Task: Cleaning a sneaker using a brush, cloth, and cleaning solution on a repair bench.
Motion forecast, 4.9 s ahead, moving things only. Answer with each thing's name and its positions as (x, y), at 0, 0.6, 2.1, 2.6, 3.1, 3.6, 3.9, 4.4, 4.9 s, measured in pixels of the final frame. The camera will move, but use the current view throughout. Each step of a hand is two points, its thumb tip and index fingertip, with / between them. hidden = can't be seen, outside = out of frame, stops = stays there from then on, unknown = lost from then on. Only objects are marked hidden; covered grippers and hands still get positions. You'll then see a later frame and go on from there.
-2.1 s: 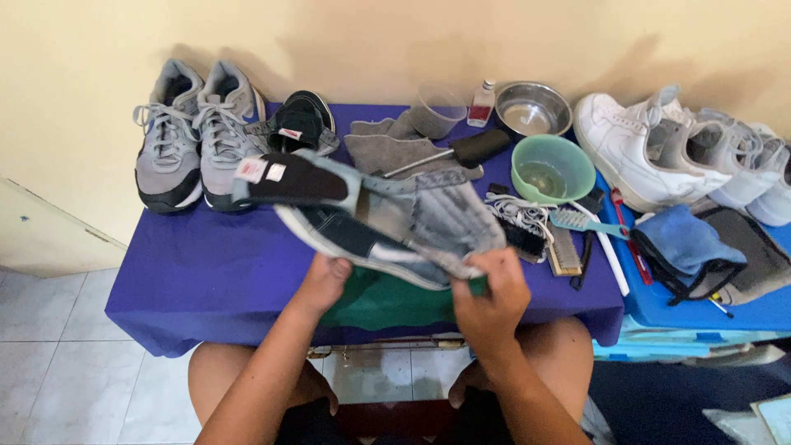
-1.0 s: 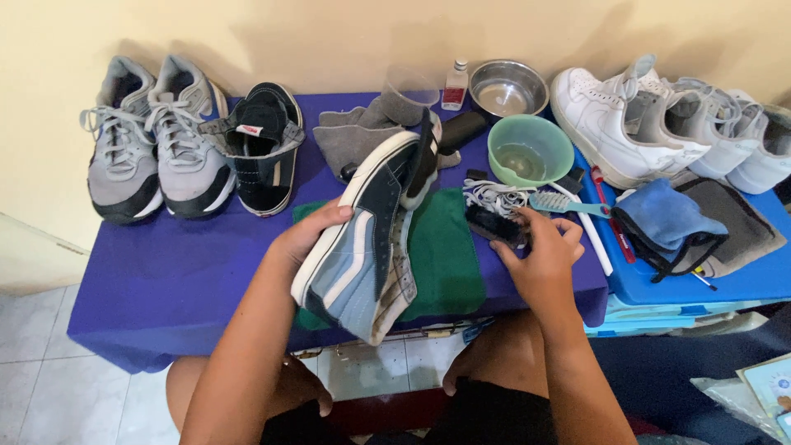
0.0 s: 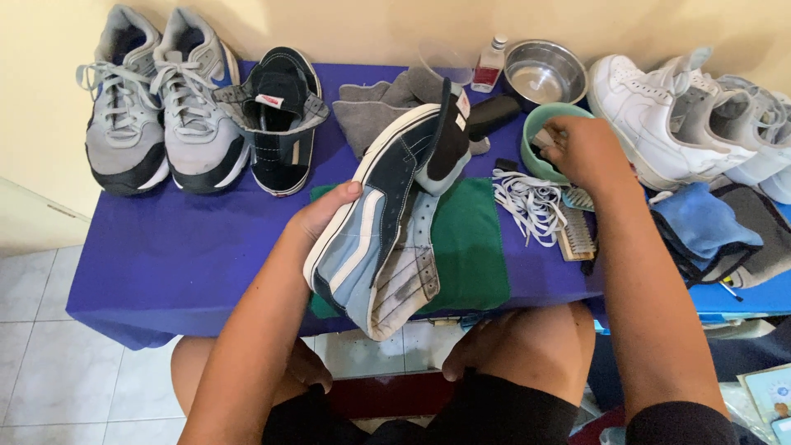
blue and black high-top sneaker: (383, 216) (384, 214) (387, 217) (432, 216) (418, 232) stops
left hand: (360, 189)/(379, 195) (362, 182)/(382, 203) (387, 180)/(395, 176) (416, 236)/(430, 187) (362, 286)/(387, 237) (349, 294)/(389, 240) stops
right hand: (546, 151)/(544, 129) (558, 144)/(558, 120) (413, 273)/(414, 274) (413, 262)/(405, 250) (394, 279)/(402, 278) (391, 294)/(392, 285) (389, 300)/(393, 294) (399, 272)/(405, 271) (397, 280)/(408, 281)

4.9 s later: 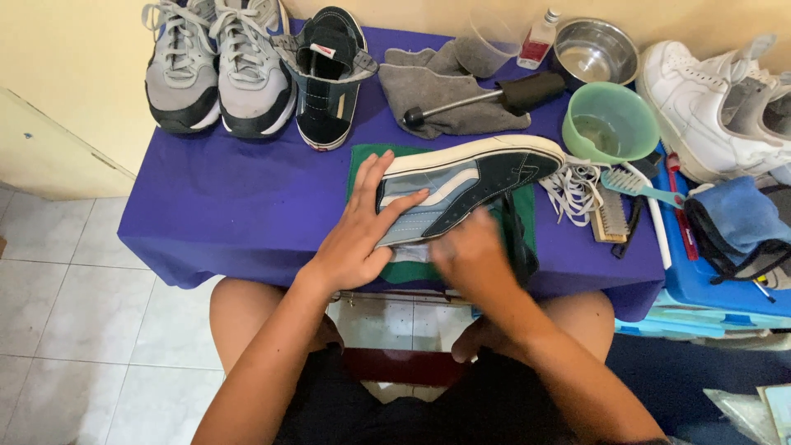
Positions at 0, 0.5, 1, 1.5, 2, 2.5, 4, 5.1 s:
left hand: (386, 244)/(429, 195) (385, 247)/(430, 196) (384, 248)/(429, 195) (385, 244)/(429, 194) (385, 241)/(428, 192) (390, 242)/(425, 189) (401, 228)/(427, 191) (401, 223)/(426, 188)
right hand: (428, 242)/(439, 244) (412, 244)/(423, 246) (416, 250)/(421, 248) (410, 248)/(414, 244) (422, 233)/(430, 228) (418, 224)/(434, 210) (441, 232)/(447, 230) (440, 222)/(446, 220)

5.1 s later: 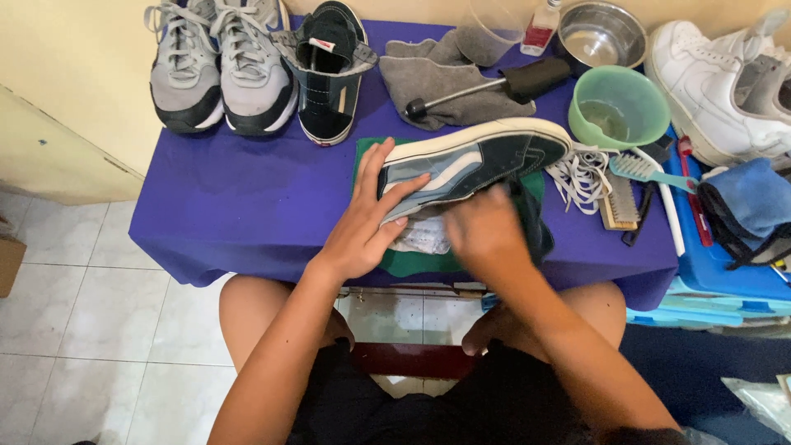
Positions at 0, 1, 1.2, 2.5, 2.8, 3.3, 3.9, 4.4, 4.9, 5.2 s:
black-bristled wooden brush: hidden hidden hidden hidden (440, 213) (443, 216) (448, 221) (426, 223) (425, 232) (431, 235)
left hand: (404, 215)/(428, 179) (397, 204)/(423, 174) (396, 203)/(422, 172) (384, 188)/(421, 174) (411, 213)/(427, 173) (408, 204)/(427, 174) (405, 204)/(428, 176) (407, 202)/(429, 174) (406, 206)/(430, 175) (409, 212)/(429, 174)
right hand: (444, 213)/(451, 212) (418, 192)/(419, 188) (415, 214)/(402, 208) (409, 206)/(395, 203) (440, 225)/(442, 216) (430, 216)/(444, 212) (438, 230)/(450, 227) (411, 239)/(420, 236) (418, 246)/(418, 241) (446, 253)/(423, 232)

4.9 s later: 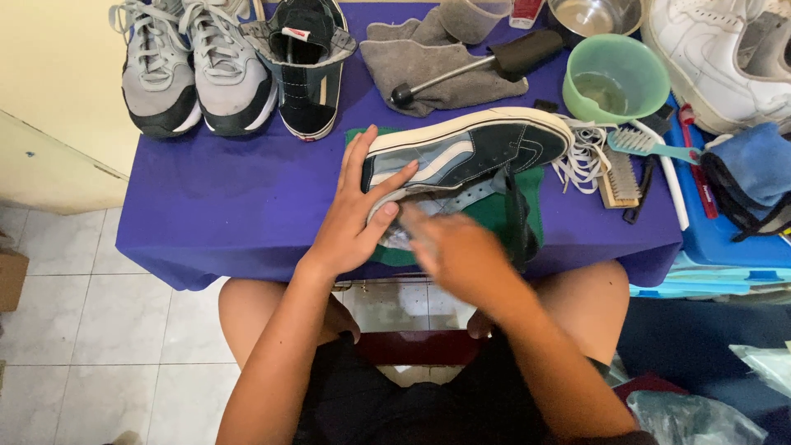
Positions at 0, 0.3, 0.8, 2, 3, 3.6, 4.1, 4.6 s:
black-bristled wooden brush: (418, 224) (424, 227) (403, 246) (414, 230) (440, 231) hidden hidden hidden
left hand: (395, 200)/(417, 166) (398, 206)/(416, 165) (386, 218)/(416, 168) (379, 227)/(415, 171) (376, 232)/(415, 172) (381, 221)/(416, 173) (376, 233)/(415, 173) (377, 232)/(414, 172)
right hand: (411, 240)/(411, 233) (440, 244)/(415, 224) (384, 261)/(391, 238) (408, 236)/(424, 221) (443, 239)/(452, 215) (417, 269)/(417, 237) (403, 256)/(410, 228) (397, 259)/(404, 239)

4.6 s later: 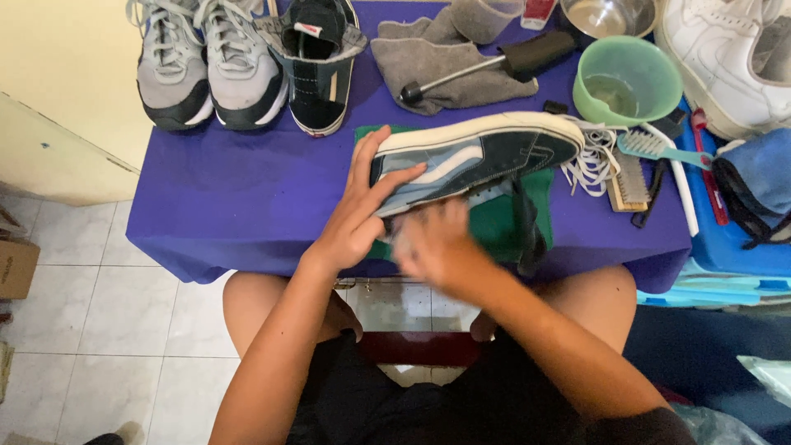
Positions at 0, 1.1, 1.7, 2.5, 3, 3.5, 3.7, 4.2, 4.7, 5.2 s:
black-bristled wooden brush: hidden (642, 192) (592, 207) hidden hidden hidden (584, 204) stops
grey microfiber cloth: (440, 66) (440, 66) (440, 66) (440, 66) (414, 58) (439, 64) (439, 64) (439, 64) (417, 58) (429, 53)
clear plastic cup: (484, 16) (484, 16) (484, 16) (484, 16) (484, 16) outside (482, 0) outside (494, 8) (494, 8)
right hand: (402, 256)/(410, 237) (717, 197)/(669, 186) (582, 230)/(625, 203) (471, 88)/(464, 85) (441, 103)/(455, 77) (459, 52)/(479, 49) (488, 28)/(491, 22) (467, 33)/(488, 9) (428, 87)/(442, 79) (443, 8)/(427, 17)

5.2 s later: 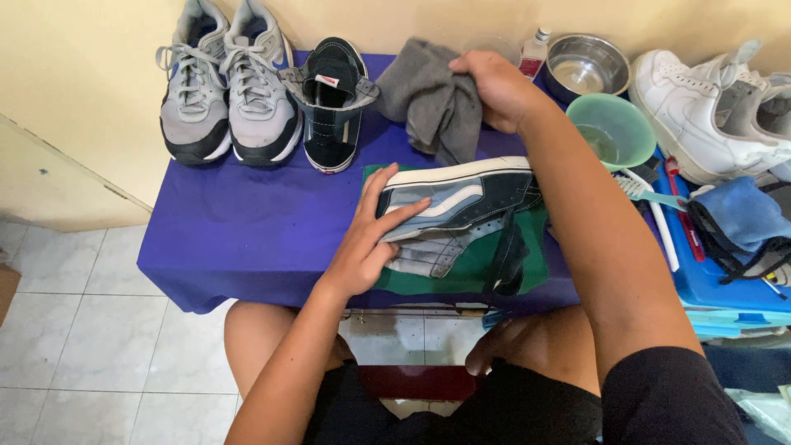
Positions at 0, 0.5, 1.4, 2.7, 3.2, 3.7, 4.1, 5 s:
blue and black high-top sneaker: (460, 210) (463, 210) (475, 206) stops
grey microfiber cloth: (435, 101) (617, 103) (441, 246) (422, 263) (433, 269) (474, 257) (426, 266) (433, 266)
left hand: (389, 249)/(427, 203) (400, 241)/(429, 201) (408, 236)/(434, 205) (407, 235)/(434, 204) (407, 237)/(436, 206) (407, 238)/(433, 205) (409, 234)/(436, 204) (408, 226)/(435, 200)
right hand: (448, 65)/(434, 72) (736, 113)/(709, 73) (398, 267)/(400, 242) (416, 293)/(431, 231) (431, 310)/(406, 276) (465, 264)/(484, 222) (414, 293)/(401, 252) (424, 303)/(409, 257)

